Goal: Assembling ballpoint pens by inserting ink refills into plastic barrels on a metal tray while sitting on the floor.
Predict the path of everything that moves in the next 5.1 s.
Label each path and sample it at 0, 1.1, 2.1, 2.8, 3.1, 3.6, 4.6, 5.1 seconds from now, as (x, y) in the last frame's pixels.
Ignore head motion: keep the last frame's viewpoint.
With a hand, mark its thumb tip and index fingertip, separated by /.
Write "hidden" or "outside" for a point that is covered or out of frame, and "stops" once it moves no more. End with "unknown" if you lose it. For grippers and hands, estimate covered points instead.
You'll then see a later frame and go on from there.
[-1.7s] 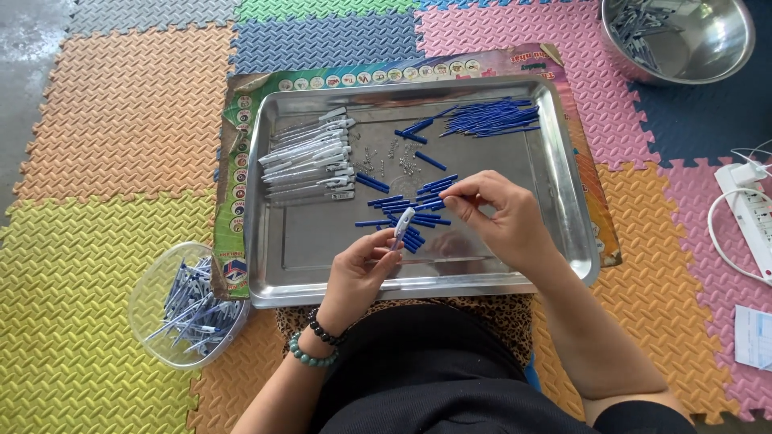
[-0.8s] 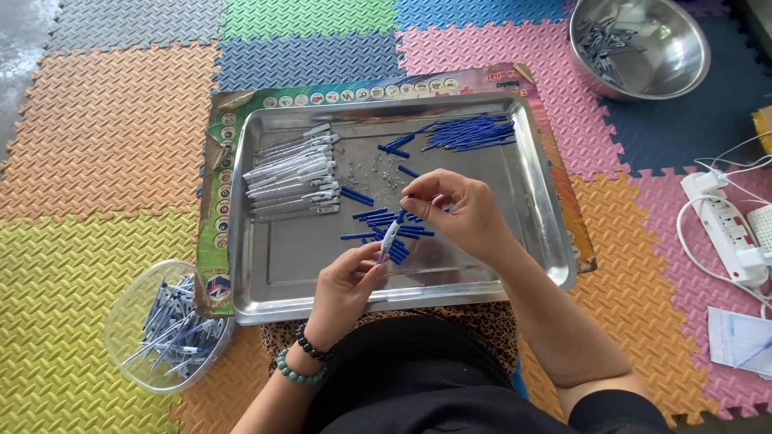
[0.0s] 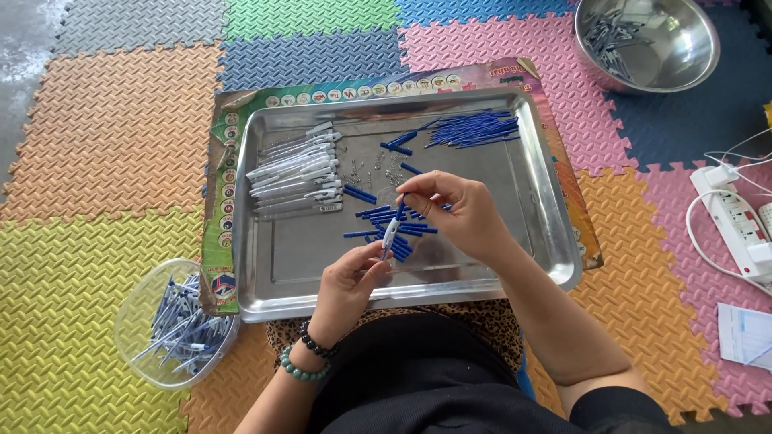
clear pen barrel with white clip: (388, 240) (391, 239) (392, 236) (379, 233) (176, 256) hidden hidden hidden
clear pen barrel with white clip: hidden hidden hidden hidden hidden hidden (329, 194) (381, 222)
left hand: (388, 268)/(386, 239) (387, 268)/(387, 238) (387, 268)/(386, 239) (376, 264)/(379, 237) (182, 268)/(170, 255) (152, 289)/(137, 274) (322, 210)/(322, 197) (380, 247)/(376, 231)
right hand: (408, 200)/(400, 191) (405, 205)/(398, 206) (403, 205)/(406, 211) (416, 196)/(406, 187) (413, 166)/(411, 165) (398, 178)/(400, 176) (402, 177)/(398, 166) (397, 196)/(398, 186)

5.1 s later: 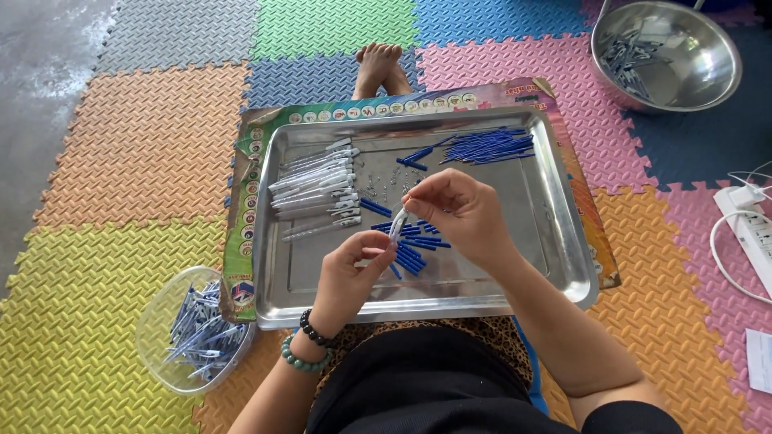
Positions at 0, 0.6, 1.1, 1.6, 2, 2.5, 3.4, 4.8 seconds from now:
clear pen barrel with white clip: (394, 231) (392, 237) (331, 225) (389, 236) (385, 237) (390, 241) stops
short blue pen plunger: (427, 186) (427, 186) (427, 186) (427, 186) (427, 186) (427, 186) (427, 186) (406, 204)
thin blue ink refill: hidden hidden (493, 172) (440, 200) (472, 195) (454, 183) hidden hidden
left hand: (393, 255)/(390, 240) (392, 261)/(391, 241) (342, 248)/(337, 230) (395, 260)/(392, 240) stops
right hand: (410, 206)/(412, 196) (448, 184)/(444, 177) (503, 167)/(509, 163) (458, 202)/(449, 195) (486, 183)/(485, 182) (462, 167)/(471, 141) (434, 182)/(432, 182) (410, 201)/(406, 188)

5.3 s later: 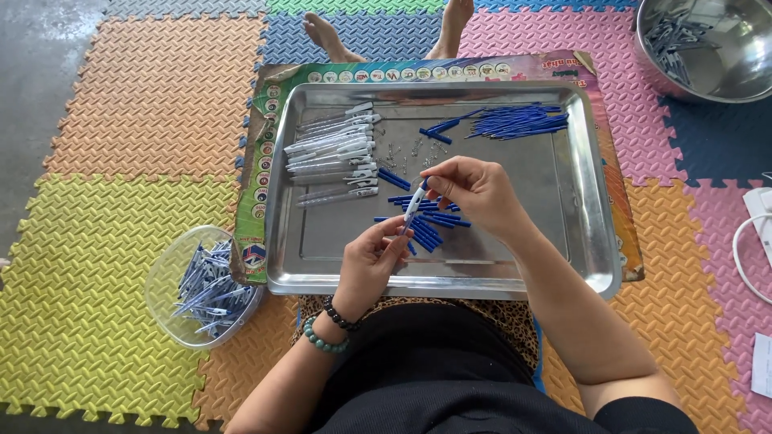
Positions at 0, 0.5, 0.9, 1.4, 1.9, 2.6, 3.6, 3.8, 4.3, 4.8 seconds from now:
clear pen barrel with white clip: (410, 211) (411, 210) (246, 202) hidden hidden hidden hidden hidden hidden hidden
clear pen barrel with white clip: (340, 197) (340, 197) (340, 197) (340, 197) (346, 201) (413, 217) (391, 210) (394, 210) (400, 213) (405, 215)
thin blue ink refill: hidden hidden hidden hidden hidden hidden (514, 138) (498, 136) (437, 180) (441, 166)
left hand: (406, 241)/(407, 216) (404, 242)/(406, 218) (258, 224)/(248, 207) (191, 253)/(175, 236) (331, 215)/(337, 202) (400, 243)/(402, 223) (390, 236)/(389, 222) (395, 239)/(392, 220) (398, 245)/(395, 223) (401, 245)/(398, 223)
right hand: (432, 181)/(427, 177) (428, 185)/(424, 186) (431, 163)/(425, 156) (407, 171)/(410, 169) (454, 149)/(447, 142) (439, 189)/(441, 181) (526, 140)/(529, 136) (514, 137)/(511, 133) (457, 170)/(450, 168) (452, 153)/(438, 154)

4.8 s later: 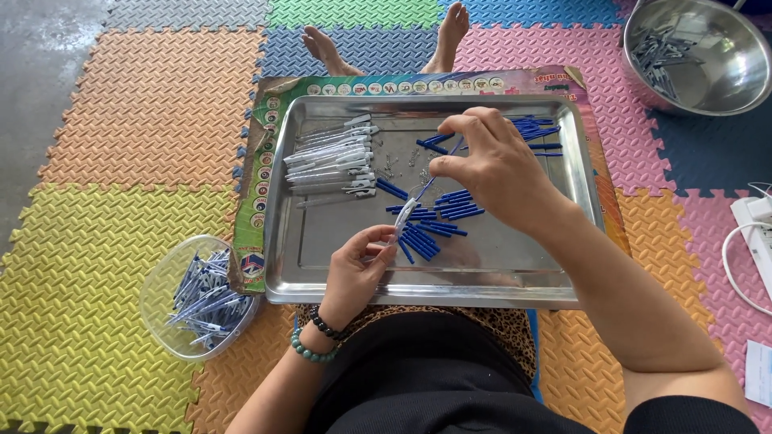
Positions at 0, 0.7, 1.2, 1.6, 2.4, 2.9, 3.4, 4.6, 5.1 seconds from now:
clear pen barrel with white clip: (402, 221) (372, 209) (375, 214) (403, 229) (408, 229) (408, 226) (408, 225) (409, 222) (189, 241)
short blue pen plunger: hidden hidden (442, 223) (436, 211) (431, 198) (431, 199) (429, 201) hidden hidden
left hand: (397, 251)/(394, 228) (382, 236)/(375, 216) (386, 240)/(375, 222) (399, 254)/(396, 235) (399, 255)/(398, 235) (398, 254)/(397, 233) (398, 254)/(398, 233) (396, 254)/(396, 232) (189, 259)/(185, 245)
right hand: (448, 160)/(434, 161) (443, 203)/(443, 197) (463, 228)/(463, 223) (459, 217)/(452, 210) (445, 184)/(440, 179) (443, 187)/(441, 183) (435, 192)/(433, 195) (429, 199)/(423, 200) (400, 153)/(399, 155)

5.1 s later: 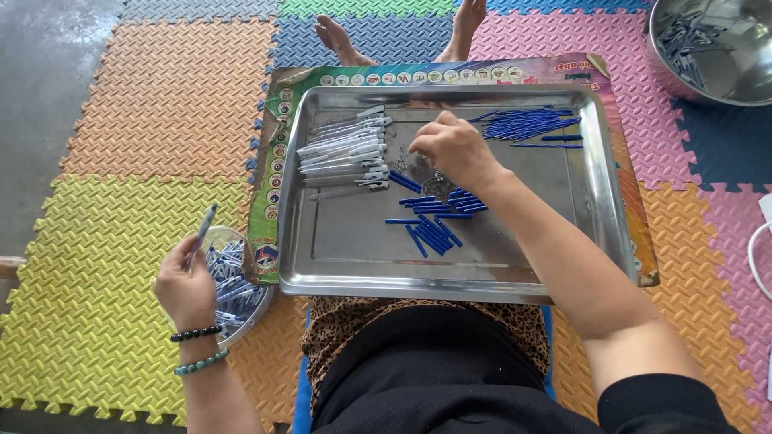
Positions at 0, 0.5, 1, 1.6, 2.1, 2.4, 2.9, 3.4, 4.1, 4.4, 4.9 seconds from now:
clear pen barrel with white clip: hidden hidden (348, 196) (413, 203) (419, 207) (422, 208) (409, 210) (415, 213) (424, 219) (420, 215) (415, 214)
thin blue ink refill: (546, 146) (546, 146) (546, 146) (546, 146) (546, 146) (546, 146) (537, 147) (468, 172) (458, 169) hidden hidden
left hand: (203, 251)/(199, 236) (270, 202)/(272, 186) (335, 212)/(342, 203) (411, 240)/(411, 214) (416, 243)/(416, 216) (417, 245)/(417, 218) (410, 244)/(408, 220) (413, 246)/(411, 223) (415, 250)/(417, 223) (414, 246)/(414, 221) (412, 246)/(410, 219)
right hand: (414, 147)/(412, 150) (419, 161)/(425, 158) (424, 155)/(427, 153) (431, 165)/(430, 157) (441, 173)/(439, 165) (438, 185)/(438, 177) (551, 143)/(552, 144) (489, 169)/(482, 165) (459, 161)/(448, 159) (447, 198)/(417, 163) (554, 141)/(556, 133)

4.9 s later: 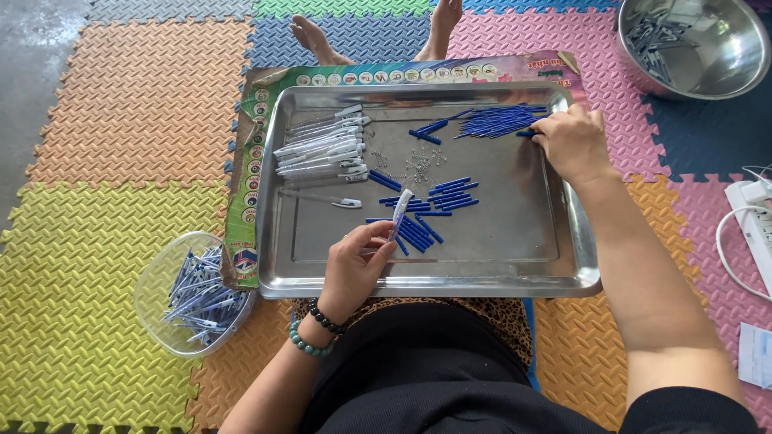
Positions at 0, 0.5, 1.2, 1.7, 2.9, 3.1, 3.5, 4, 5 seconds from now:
clear pen barrel with white clip: (398, 215) (402, 215) (406, 217) (406, 213) (211, 231) (183, 233) hidden hidden hidden
clear pen barrel with white clip: (326, 199) (326, 199) (326, 199) (326, 199) (326, 199) (326, 199) (326, 199) (337, 205) (409, 192)
short blue pen plunger: (528, 134) (427, 184) (421, 184) (419, 186) hidden hidden hidden hidden hidden
left hand: (397, 246)/(393, 220) (398, 246)/(396, 221) (400, 248)/(400, 221) (398, 246)/(399, 220) (279, 229)/(269, 210) (183, 257)/(177, 246) (175, 252)/(153, 233) (346, 212)/(352, 202) (406, 186)/(414, 171)
right hand: (534, 137)/(535, 129) (442, 176)/(437, 173) (431, 171)/(428, 161) (426, 178)/(423, 178) (422, 180)/(415, 170) (403, 184)/(398, 180) (414, 168)/(420, 168) (438, 157)/(439, 148) (419, 165)/(418, 160)

